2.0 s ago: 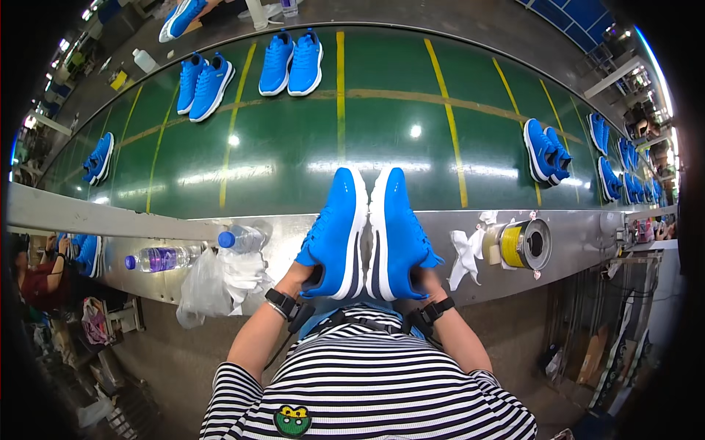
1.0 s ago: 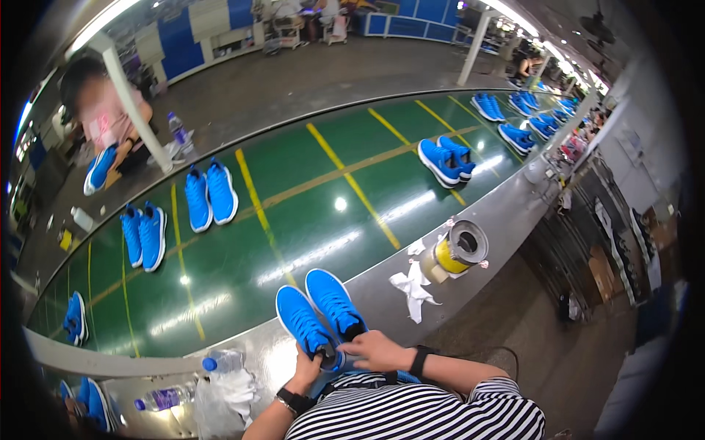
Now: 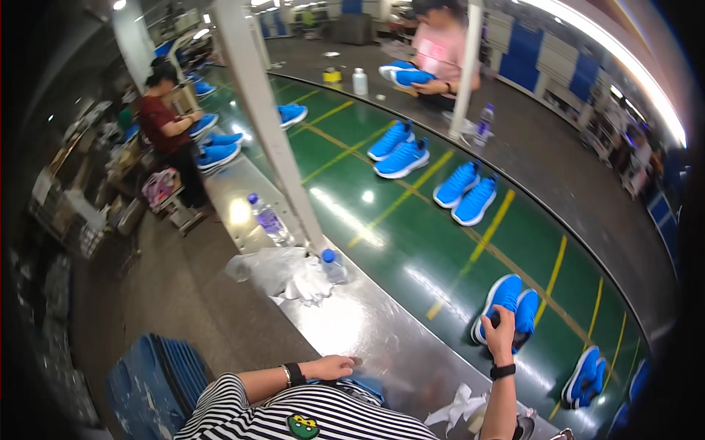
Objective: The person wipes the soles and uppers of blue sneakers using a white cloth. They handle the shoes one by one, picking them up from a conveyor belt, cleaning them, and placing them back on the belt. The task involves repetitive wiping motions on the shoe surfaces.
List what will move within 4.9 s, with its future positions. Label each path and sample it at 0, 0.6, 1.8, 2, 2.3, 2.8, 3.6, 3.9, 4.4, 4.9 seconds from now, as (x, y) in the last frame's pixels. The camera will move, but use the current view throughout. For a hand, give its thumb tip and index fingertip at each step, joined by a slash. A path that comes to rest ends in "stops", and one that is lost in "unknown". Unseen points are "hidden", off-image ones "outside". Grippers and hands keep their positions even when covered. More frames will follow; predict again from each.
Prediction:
blue sneaker with white sole: (498, 307) (517, 317) stops
blue sneaker with white sole: (524, 317) (534, 330) stops
blue sneaker with white sole: (284, 111) (284, 111) (282, 118) (268, 123) (238, 142) (214, 227) (375, 303) (367, 305) (368, 307) (374, 296)
blue sneaker with white sole: (292, 117) (292, 117) (294, 123) (282, 122) (245, 146) (225, 236) (395, 332) (392, 336) (405, 339) (404, 326)
left hand: (351, 372)/(353, 367) (247, 267)/(248, 271) (282, 142)/(284, 134) (273, 143)/(275, 135) (226, 158)/(234, 150) (194, 243)/(209, 237) (343, 352)/(356, 339) (343, 324)/(351, 307) (347, 319)/(354, 316) (349, 311)/(357, 285)
right hand: (483, 319)/(495, 307) (360, 202)/(366, 193) (382, 222)/(403, 218) (361, 217)/(365, 203) (334, 163)/(321, 166) (295, 184)/(306, 178) (401, 381)/(424, 377) (371, 352)/(395, 349) (400, 359)/(404, 351) (385, 350)/(418, 341)

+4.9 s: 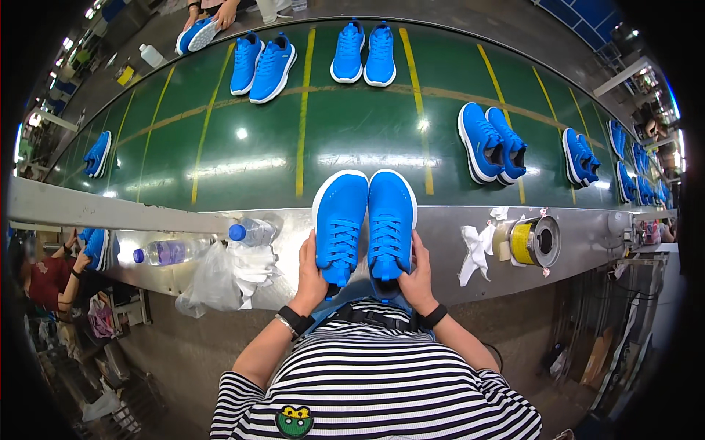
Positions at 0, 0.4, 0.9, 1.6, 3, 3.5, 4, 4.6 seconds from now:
blue sneaker with white sole: (339, 229) (332, 210) (328, 220) (317, 224) (325, 249) (320, 251) stops
blue sneaker with white sole: (391, 229) (393, 211) (388, 218) (401, 229) (381, 234) stops
small white cloth: (471, 238) (471, 238) (471, 238) (471, 238) (464, 237) (516, 263) (520, 249) (518, 261)
left hand: (327, 259)/(312, 230) (327, 246)/(306, 210) (323, 255)/(305, 221) (299, 249)/(294, 228) (314, 249)/(299, 216) (321, 246)/(314, 227) (318, 246)/(308, 227) (321, 262)/(309, 225)
right hand: (394, 265)/(415, 232) (399, 252)/(420, 217) (400, 260)/(414, 227) (416, 261)/(430, 230) (448, 240)/(449, 234) (527, 247)/(528, 239) (525, 247)/(525, 243) (518, 247)/(520, 243)

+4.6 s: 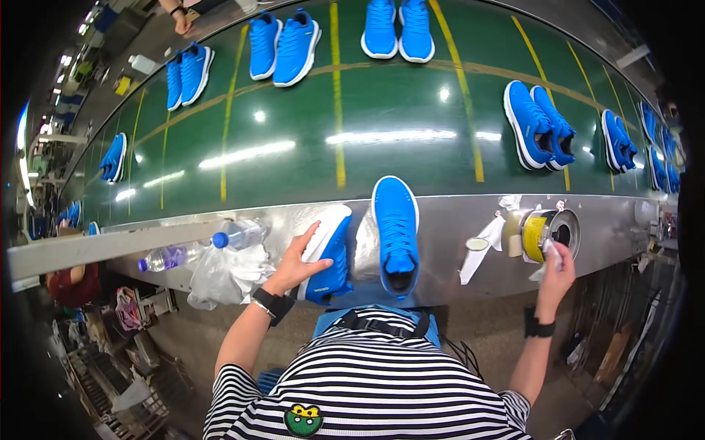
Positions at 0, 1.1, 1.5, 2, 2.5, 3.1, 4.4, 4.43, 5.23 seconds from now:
blue sneaker with white sole: (328, 254) (300, 276) (313, 260) (315, 257) (313, 258) (312, 258) (314, 258) (314, 259) hidden
small white cloth: (548, 262) (340, 265) (358, 249) (342, 232) (340, 236) stops
left hand: (330, 264)/(317, 222) (308, 299)/(294, 256) (321, 275)/(310, 238) (320, 272)/(311, 238) (319, 276)/(311, 240) stops
right hand: (550, 251)/(551, 245) (332, 259)/(333, 254) (352, 243)/(353, 241) (340, 232)/(341, 229) (341, 235)/(339, 234) stops

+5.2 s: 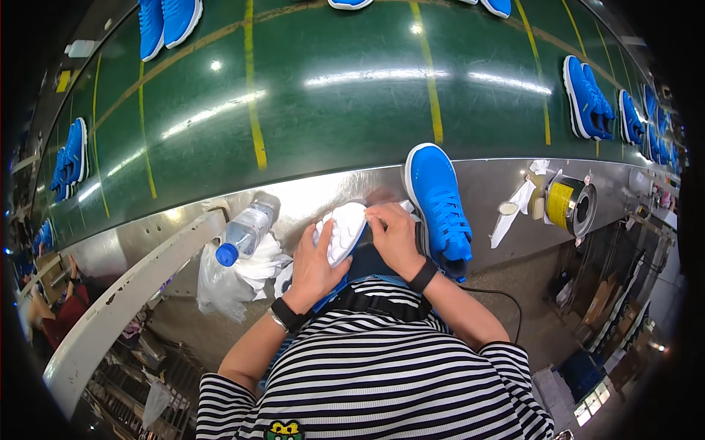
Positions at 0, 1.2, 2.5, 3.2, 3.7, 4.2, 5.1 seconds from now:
blue sneaker with white sole: hidden (336, 239) (337, 241) (352, 244) (358, 252) (343, 230) (355, 215)
blue sneaker with white sole: (438, 207) (438, 207) (438, 207) (438, 207) (435, 203) (438, 223) (431, 212)
small white cloth: (372, 219) (372, 221) (368, 232) (518, 199) stops
right hand: (372, 216)/(369, 214) (368, 214)/(369, 209) (365, 222)/(365, 219) (514, 204)/(522, 189) (446, 226)/(452, 199) (447, 243)/(448, 219) (445, 231)/(437, 222)

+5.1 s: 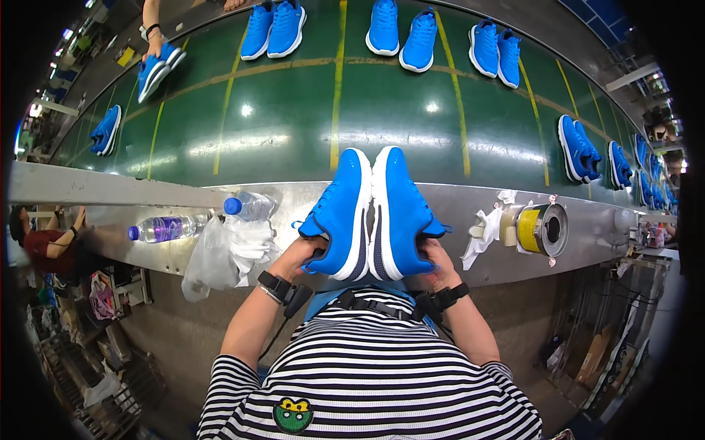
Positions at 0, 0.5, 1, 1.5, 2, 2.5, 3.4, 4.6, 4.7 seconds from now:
blue sneaker with white sole: (340, 214) (344, 209) (345, 190) (347, 191) (348, 189) (335, 167) (325, 171) (339, 208) (339, 207)
blue sneaker with white sole: (401, 214) (404, 208) (399, 189) (398, 189) (401, 184) (413, 166) (433, 175) (402, 209) (402, 209)
left hand: (327, 245)/(334, 239) (332, 238)/(339, 228) (330, 182)/(343, 191) (337, 171)/(353, 185) (337, 164)/(356, 180) (310, 147)/(351, 162) (298, 168)/(345, 178) (326, 209)/(306, 190) (326, 214)/(302, 189)
right hand: (416, 240)/(409, 232) (417, 238)/(411, 223) (424, 187)/(407, 190) (421, 176)/(407, 182) (427, 166)/(406, 177) (440, 158)/(403, 160) (461, 191)/(415, 182) (430, 222)/(439, 209) (428, 227)/(446, 210)

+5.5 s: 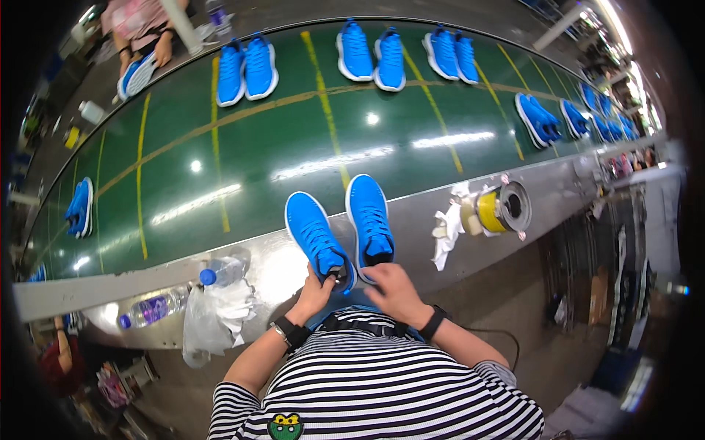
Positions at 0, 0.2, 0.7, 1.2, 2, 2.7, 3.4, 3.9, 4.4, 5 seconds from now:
blue sneaker with white sole: (318, 240) (327, 231) (382, 130) (411, 123) stops
blue sneaker with white sole: (370, 225) (372, 222) (409, 115) (437, 118) stops
blue sneaker with white sole: (74, 209) (74, 209) (74, 209) (74, 209) (72, 211) (65, 240) (168, 375) (300, 256) (294, 264) (290, 263)
blue sneaker with white sole: (84, 207) (84, 207) (84, 207) (84, 207) (83, 207) (71, 247) (143, 372) (345, 249) (354, 256) (354, 242)
left hand: (333, 277)/(313, 261) (338, 270)/(317, 256) (328, 299)/(319, 295) (237, 355)/(238, 359) (92, 217)/(88, 214) (72, 257)/(74, 248) (131, 392)/(122, 349) (333, 310)/(326, 285) (294, 291)/(297, 276) (296, 289)/(297, 275)
right hand: (369, 290)/(366, 268) (356, 294)/(353, 272) (405, 164)/(403, 143) (293, 175)/(286, 153) (152, 262)/(140, 283) (116, 242)/(117, 232) (276, 223)/(276, 218) (347, 278)/(362, 249) (368, 271)/(363, 257) (372, 258)/(364, 247)

